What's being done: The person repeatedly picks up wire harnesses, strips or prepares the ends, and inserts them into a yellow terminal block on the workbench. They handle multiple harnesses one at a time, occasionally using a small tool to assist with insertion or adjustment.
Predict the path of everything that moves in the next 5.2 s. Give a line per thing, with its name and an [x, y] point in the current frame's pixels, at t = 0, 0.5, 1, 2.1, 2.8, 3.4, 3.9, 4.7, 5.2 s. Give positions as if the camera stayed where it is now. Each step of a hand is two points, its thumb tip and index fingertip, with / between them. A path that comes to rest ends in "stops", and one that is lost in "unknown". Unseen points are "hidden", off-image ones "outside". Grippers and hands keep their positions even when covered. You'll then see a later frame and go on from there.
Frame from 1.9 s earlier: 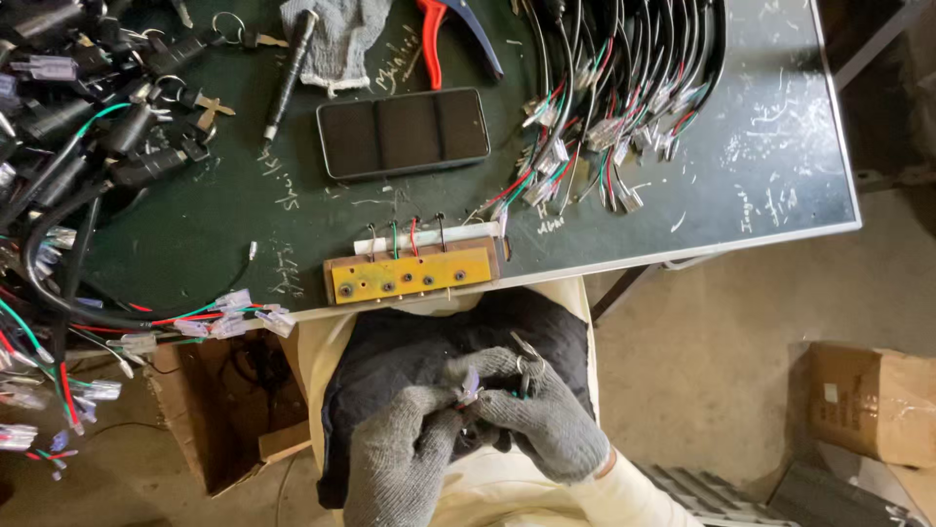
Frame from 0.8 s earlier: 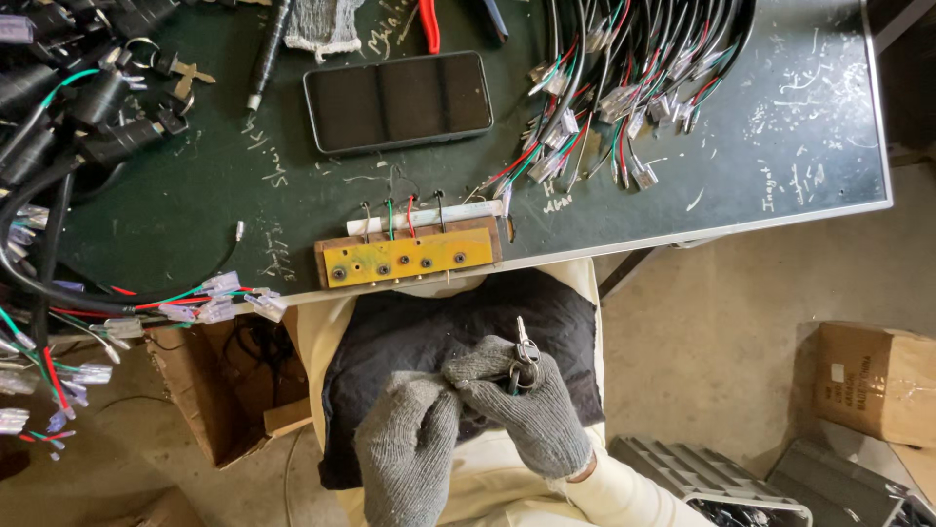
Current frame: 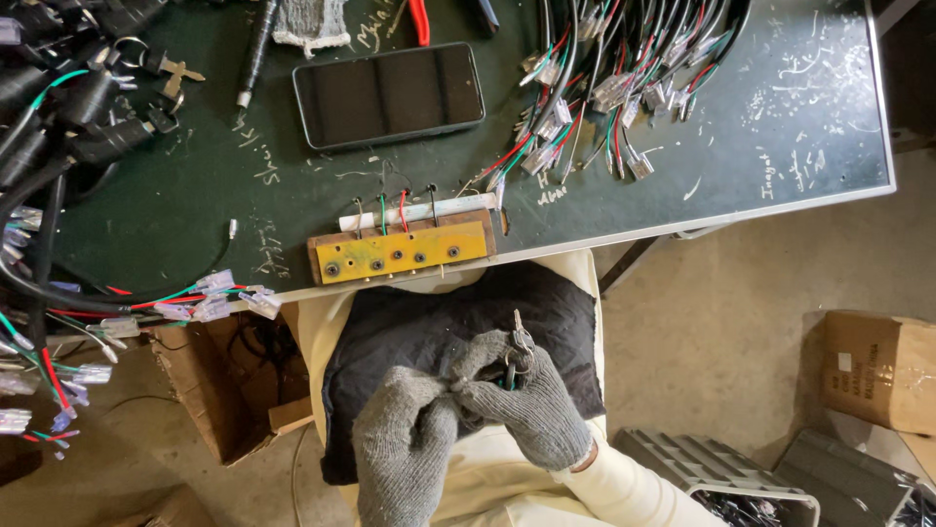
black key-switch wire harness with keys: [506, 376] [512, 378] [514, 379] [479, 364] [475, 302] [479, 286] stops
left hand: [448, 395]/[444, 390] [473, 405]/[459, 398] [450, 397]/[443, 394] [433, 377]/[424, 359] [426, 358]/[423, 353] [422, 291]/[410, 300] [425, 291]/[415, 295] [402, 290]/[395, 300] [396, 281]/[390, 289]
right hand: [461, 390]/[465, 370] [471, 396]/[476, 390] [466, 392]/[466, 377] [487, 347]/[469, 333] [449, 292]/[438, 296] [447, 284]/[440, 280] stops

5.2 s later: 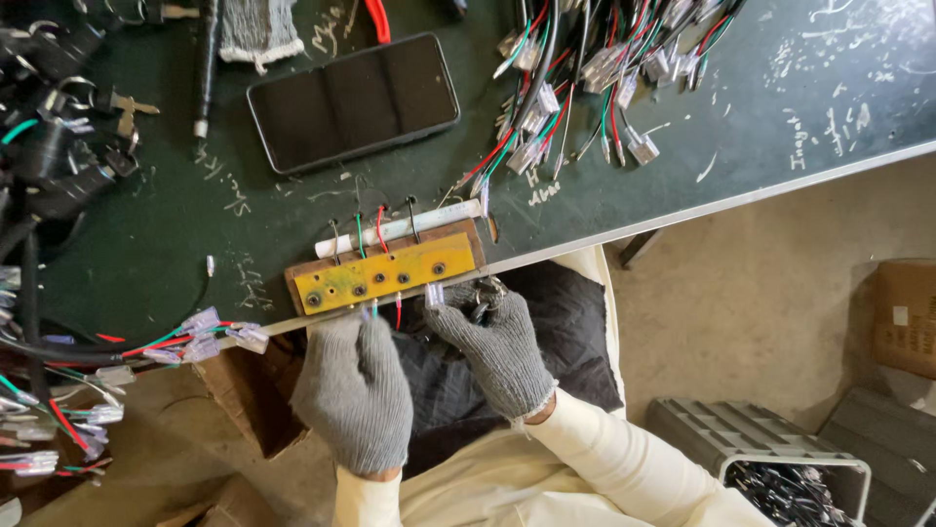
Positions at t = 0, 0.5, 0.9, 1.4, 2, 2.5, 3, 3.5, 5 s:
black key-switch wire harness with keys: [461, 307] [455, 310] [457, 365] [420, 384] [440, 395] [446, 414] [439, 419] [460, 438] hidden
left hand: [372, 315]/[366, 325] [357, 310]/[355, 322] [486, 399]/[437, 390] [445, 416]/[408, 443] [435, 431]/[415, 412] [399, 440]/[397, 428] [440, 434]/[414, 438] [427, 462]/[398, 427] outside
right hand: [430, 308]/[428, 296] [434, 314]/[432, 307] [435, 402]/[422, 345] [425, 434]/[427, 424] [420, 456]/[420, 440] [429, 443]/[423, 418] [425, 444]/[426, 420] outside/[483, 490] [535, 335]/[556, 277]

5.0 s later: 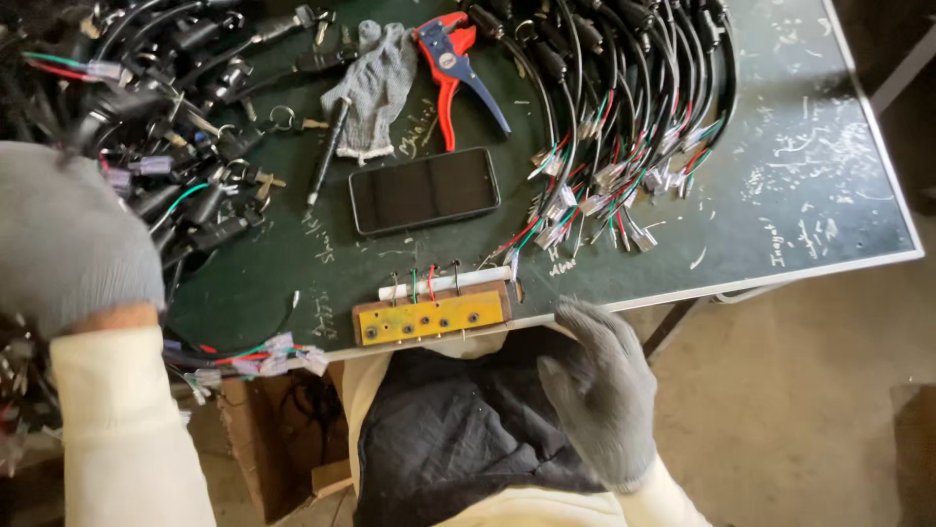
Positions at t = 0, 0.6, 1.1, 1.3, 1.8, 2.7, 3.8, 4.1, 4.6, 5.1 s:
black key-switch wire harness with keys: hidden [443, 465] [469, 470] [513, 442] [510, 428] [526, 429] [514, 432] stops
left hand: [67, 172]/[66, 205] [406, 438]/[395, 425] [417, 438]/[404, 414] [456, 447]/[450, 429] [445, 437]/[444, 434] [451, 428]/[463, 428] [461, 443]/[461, 426] [459, 441]/[451, 431] [460, 433]/[450, 434] [456, 430]/[448, 432]
right hand: [549, 364]/[566, 315] [600, 448]/[598, 487] [471, 517]/[478, 514] [499, 446]/[490, 415] [499, 431]/[488, 421] [495, 448]/[485, 444] [471, 434]/[470, 423] [473, 431]/[477, 424] [472, 435]/[476, 420] [466, 436]/[473, 426]

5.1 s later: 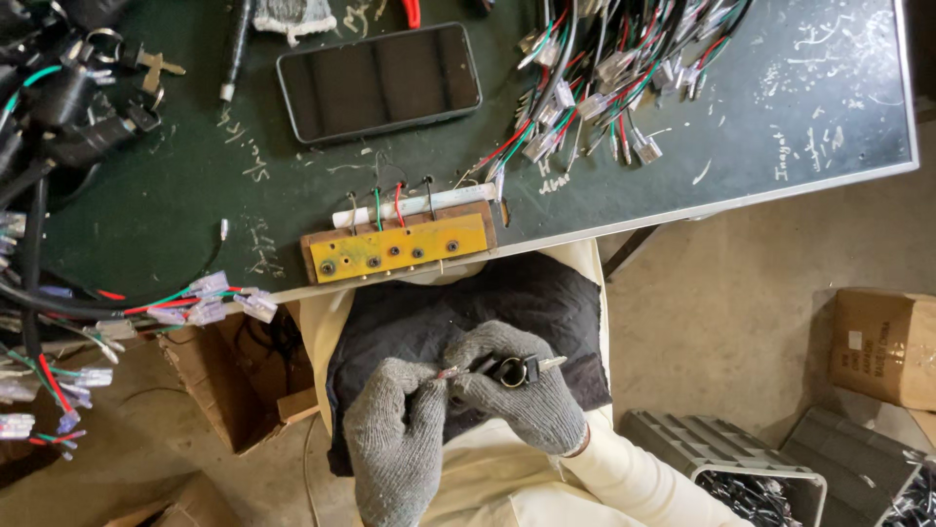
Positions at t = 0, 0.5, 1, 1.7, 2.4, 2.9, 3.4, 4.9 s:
black key-switch wire harness with keys: [503, 370] [502, 370] [504, 371] [491, 345] [487, 294] [488, 286] stops
left hand: [441, 378]/[432, 380] [441, 382]/[429, 381] [444, 383]/[433, 379] [417, 366]/[415, 352] [417, 346]/[419, 341] [401, 300]/[394, 313] [397, 295]/[390, 307] [389, 293]/[381, 308]
right hand: [452, 384]/[458, 371] [451, 387]/[455, 374] [458, 376]/[460, 367] [470, 356]/[463, 344] [449, 284]/[431, 293] [449, 274]/[437, 281] [449, 275]/[439, 280] [448, 275]/[441, 272]

